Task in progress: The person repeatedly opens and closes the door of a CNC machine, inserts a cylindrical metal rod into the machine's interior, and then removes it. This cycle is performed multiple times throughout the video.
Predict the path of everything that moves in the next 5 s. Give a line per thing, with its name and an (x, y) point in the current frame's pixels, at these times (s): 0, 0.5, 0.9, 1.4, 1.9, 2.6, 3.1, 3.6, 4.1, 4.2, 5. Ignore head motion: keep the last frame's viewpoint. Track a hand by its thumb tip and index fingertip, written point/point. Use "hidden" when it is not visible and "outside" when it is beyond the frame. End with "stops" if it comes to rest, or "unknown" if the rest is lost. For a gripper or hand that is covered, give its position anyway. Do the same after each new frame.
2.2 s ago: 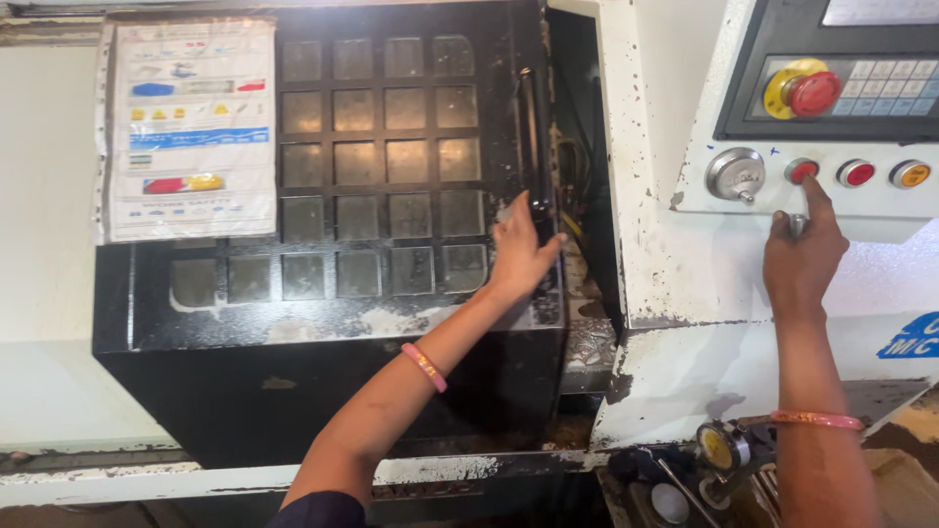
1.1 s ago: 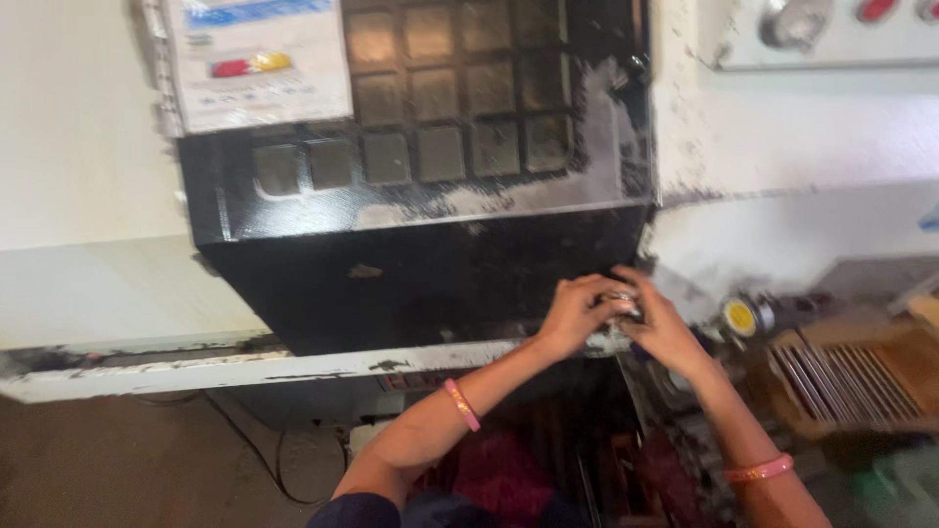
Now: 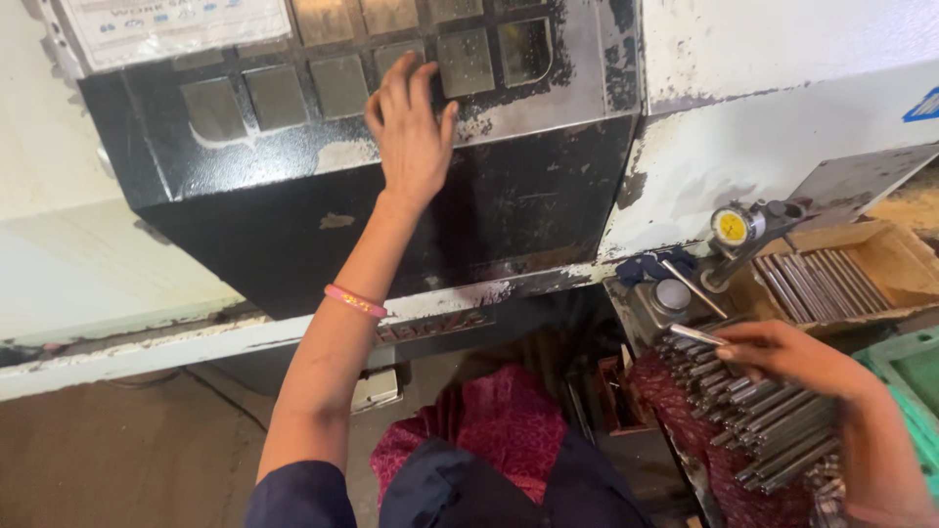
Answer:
shiny cylindrical metal rod: (707, 339) (707, 315) (696, 278) (698, 277) (700, 274) stops
right hand: (729, 363)/(717, 354) (714, 340)/(711, 328) (679, 286)/(687, 273) (681, 291)/(689, 278) (681, 292)/(696, 272) stops

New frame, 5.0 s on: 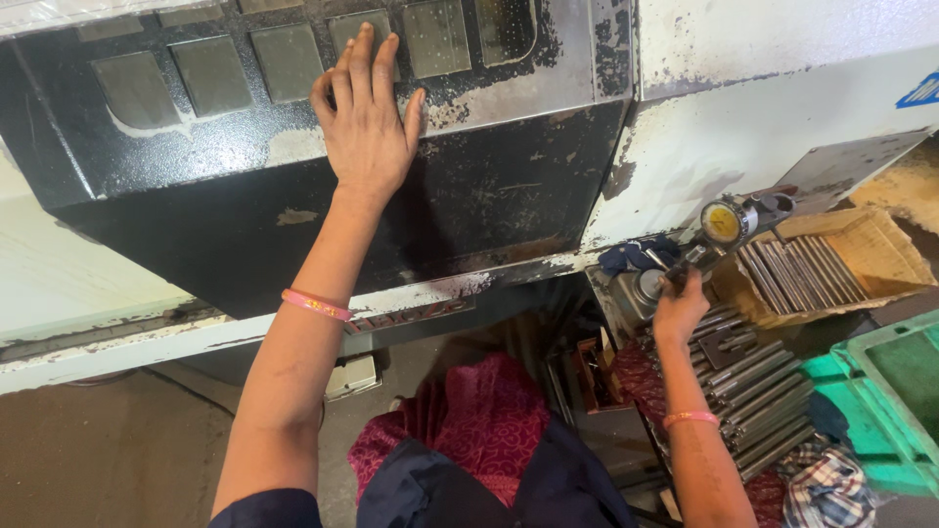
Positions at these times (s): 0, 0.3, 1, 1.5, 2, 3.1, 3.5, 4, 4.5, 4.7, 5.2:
shiny cylindrical metal rod: (685, 264) (686, 263) (687, 263) (686, 263) (688, 264) (707, 343) (679, 329) (569, 310) (527, 315) (527, 319) (590, 314)
small dark slotted gauge plate: (726, 345) (726, 345) (726, 345) (726, 345) (726, 345) hidden hidden (525, 305) (513, 305) (510, 310) (508, 301)
right hand: (667, 281)/(683, 262) (665, 279)/(683, 263) (666, 280)/(683, 263) (665, 280)/(683, 265) (667, 281)/(684, 266) (696, 362)/(721, 357) (659, 345)/(662, 344) (559, 329)/(559, 319) (532, 330)/(528, 322) (528, 334)/(523, 330) (589, 329)/(573, 329)

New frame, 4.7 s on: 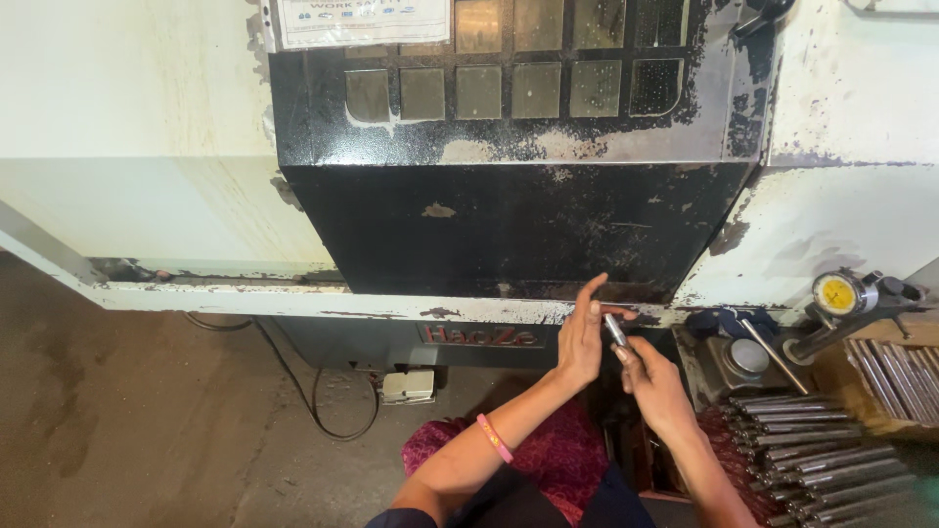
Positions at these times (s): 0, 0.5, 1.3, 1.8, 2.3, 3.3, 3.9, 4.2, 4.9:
shiny cylindrical metal rod: (621, 339) (685, 345) outside hidden hidden hidden hidden hidden hidden
small dark slotted gauge plate: (605, 329) (597, 327) (567, 384) (548, 392) (638, 388) outside (841, 456) hidden hidden
left hand: (593, 301)/(606, 272) (586, 296)/(600, 286) (573, 355)/(591, 367) (552, 365)/(570, 374) (641, 372)/(656, 366) (559, 238)/(569, 225) (559, 135)/(564, 117) (578, 86)/(572, 42) (590, 100)/(579, 60)
right hand: (620, 352)/(615, 349) (682, 358)/(665, 357) outside (927, 361)/(936, 346) (683, 410)/(679, 396) outside (818, 447)/(853, 439) (754, 419)/(752, 386) (887, 406)/(900, 391)

